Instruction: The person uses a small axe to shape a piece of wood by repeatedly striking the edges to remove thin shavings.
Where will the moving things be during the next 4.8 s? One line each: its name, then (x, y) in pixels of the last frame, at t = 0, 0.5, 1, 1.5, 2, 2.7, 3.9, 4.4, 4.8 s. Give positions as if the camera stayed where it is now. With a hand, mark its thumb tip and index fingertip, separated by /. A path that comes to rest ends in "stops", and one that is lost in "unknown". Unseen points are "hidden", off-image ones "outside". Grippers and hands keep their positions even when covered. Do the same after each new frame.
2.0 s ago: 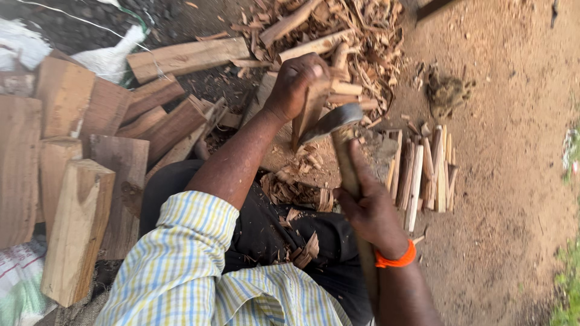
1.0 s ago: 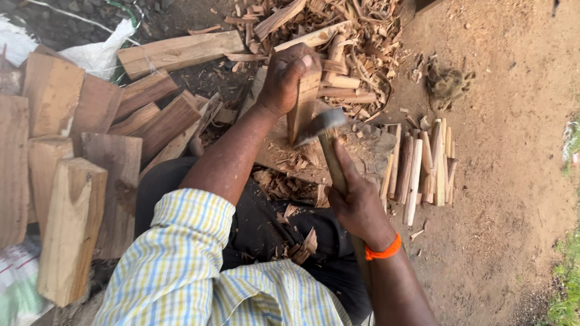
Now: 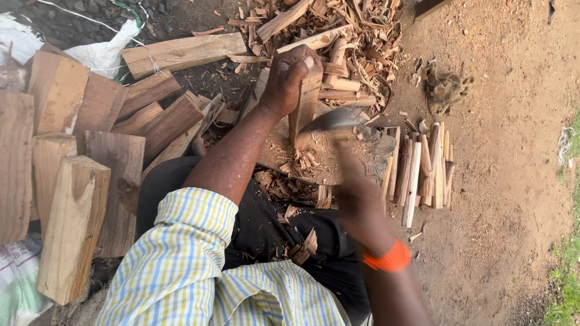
small wooden-handled axe: (350, 168) (354, 170) (380, 196) (358, 190) (381, 159) (346, 179) (367, 180) (359, 182) (490, 182)
narrow reddish-brown wood piece: (305, 109) (304, 106) (318, 103) (311, 107) (313, 115) (303, 109) (305, 138) stops
left hand: (306, 60)/(315, 70) (300, 59)/(312, 67) (328, 60)/(327, 50) (313, 50)/(324, 56) (322, 73)/(330, 87) (310, 61)/(313, 77) (306, 94)/(314, 107) (302, 93)/(317, 102) (308, 101)/(313, 106)
right hand: (348, 189)/(351, 186) (344, 186)/(351, 152) (369, 206)/(396, 168) (348, 209)/(364, 163) (352, 184)/(372, 146) (339, 202)/(358, 151) (351, 206)/(380, 154) (346, 205)/(369, 157) (410, 229)/(434, 202)

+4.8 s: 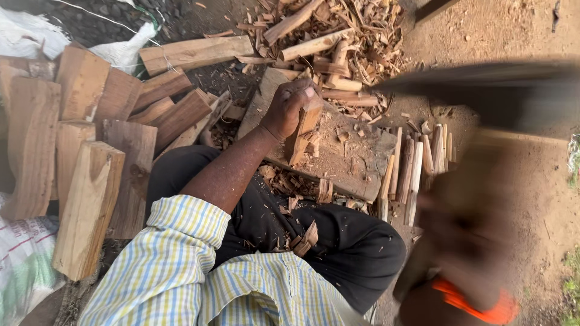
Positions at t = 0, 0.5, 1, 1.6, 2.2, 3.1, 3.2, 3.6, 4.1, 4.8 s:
small wooden-handled axe: (480, 163) (423, 170) (359, 169) (329, 183) (384, 174) (331, 184) (349, 177) (320, 190) (323, 187) (331, 190)
narrow reddish-brown wood piece: (306, 129) (302, 132) (302, 126) (303, 121) (301, 129) (301, 124) (299, 125) (299, 124) (299, 123) (297, 113)
left hand: (310, 93)/(315, 100) (303, 90)/(310, 101) (304, 87)/(316, 97) (303, 86)/(309, 95) (301, 87)/(310, 100) (303, 88)/(311, 96) (298, 85)/(311, 94) (296, 81)/(306, 94) (293, 79)/(307, 91) (288, 63)/(298, 63)
right hand: (405, 212)/(427, 183) (392, 201)/(395, 179) (352, 199)/(369, 150) (324, 206)/(327, 162) (367, 202)/(371, 192) (331, 205)/(338, 155) (339, 200)/(355, 154) (318, 205)/(320, 162) (319, 205)/(324, 159) (328, 204)/(335, 164)

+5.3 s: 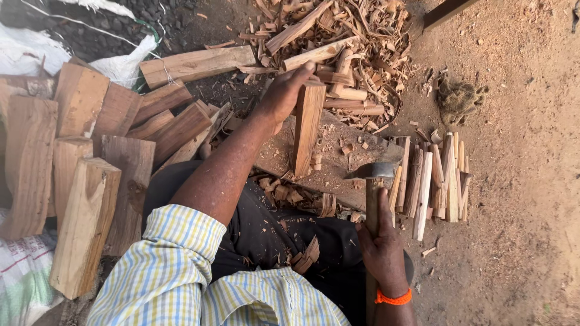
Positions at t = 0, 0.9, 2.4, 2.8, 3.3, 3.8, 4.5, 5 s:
small wooden-handled axe: (373, 211) (375, 214) (504, 193) (409, 187) (387, 192) (407, 180) (552, 227) (552, 208)
narrow reddish-brown wood piece: (307, 128) (304, 132) (324, 139) (326, 134) (324, 140) stops
left hand: (310, 66)/(317, 85) (316, 80)/(328, 87) (330, 102)/(339, 114) (330, 97)/(339, 104) (331, 107)/(336, 117) stops
right hand: (360, 227)/(387, 190) (360, 225)/(387, 188) (447, 231)/(549, 187) (393, 222)/(408, 189) (373, 222)/(369, 206) (389, 208)/(404, 176) (516, 244)/(535, 217) (476, 238)/(497, 210)

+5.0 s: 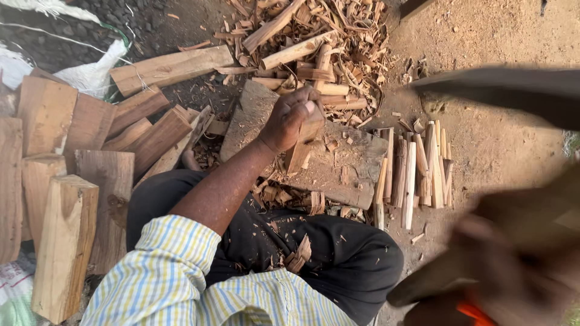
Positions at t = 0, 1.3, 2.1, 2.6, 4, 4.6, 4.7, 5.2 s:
small wooden-handled axe: (530, 195) (328, 190) (395, 208) (339, 202) (435, 191) (381, 185) (406, 184) (381, 184)
narrow reddish-brown wood piece: (304, 141) (303, 132) (299, 137) (301, 127) (304, 140) stops
left hand: (309, 104)/(318, 110) (305, 97)/(309, 106) (301, 99)/(309, 104) (305, 83)/(315, 84) (305, 101)/(322, 114) (313, 106)/(325, 119) stops
right hand: (461, 228)/(479, 199) (322, 208)/(332, 163) (363, 233)/(409, 189) (328, 225)/(340, 178) (371, 214)/(387, 191) (375, 213)/(405, 164) (393, 214)/(411, 178) (370, 214)/(406, 160)

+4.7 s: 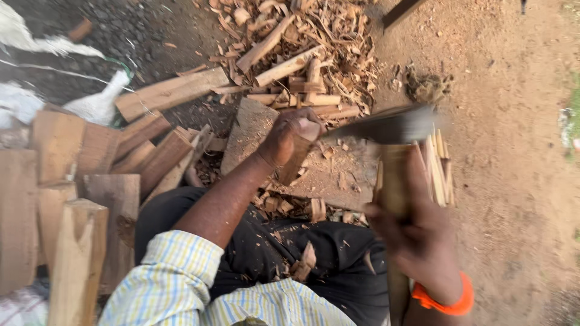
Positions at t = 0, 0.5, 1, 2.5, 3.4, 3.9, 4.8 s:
small wooden-handled axe: (395, 186) (371, 187) (355, 190) (392, 188) (338, 197) (328, 201) (336, 206)
left hand: (298, 120)/(319, 132) (300, 118)/(319, 130) (302, 107)/(310, 126) (292, 109)/(310, 108) (299, 111)/(313, 120) (296, 112)/(310, 118) (288, 104)/(305, 112)
right hand: (385, 215)/(399, 179) (364, 217)/(392, 163) (341, 206)/(365, 157) (379, 220)/(380, 204) (333, 217)/(343, 169) (323, 219)/(330, 173) (324, 226)/(323, 194)

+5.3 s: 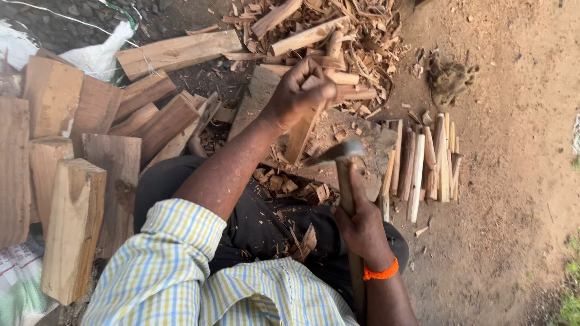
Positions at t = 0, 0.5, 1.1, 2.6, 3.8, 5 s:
small wooden-handled axe: (347, 197) (390, 185) (376, 183) (350, 222) (375, 171) (395, 136)
narrow reddish-brown wood piece: (304, 129) (307, 130) (305, 135) (294, 125) (311, 126) (291, 91)
left hand: (329, 92)/(325, 90) (314, 83)/(329, 95) (314, 88)/(330, 103) (296, 64)/(308, 70) (327, 88)/(334, 94) (290, 46)/(303, 52)
right hand: (335, 207)/(358, 162) (370, 196)/(404, 152) (359, 199)/(395, 150) (337, 230)/(359, 187) (364, 201)/(369, 164) (366, 164)/(414, 104)

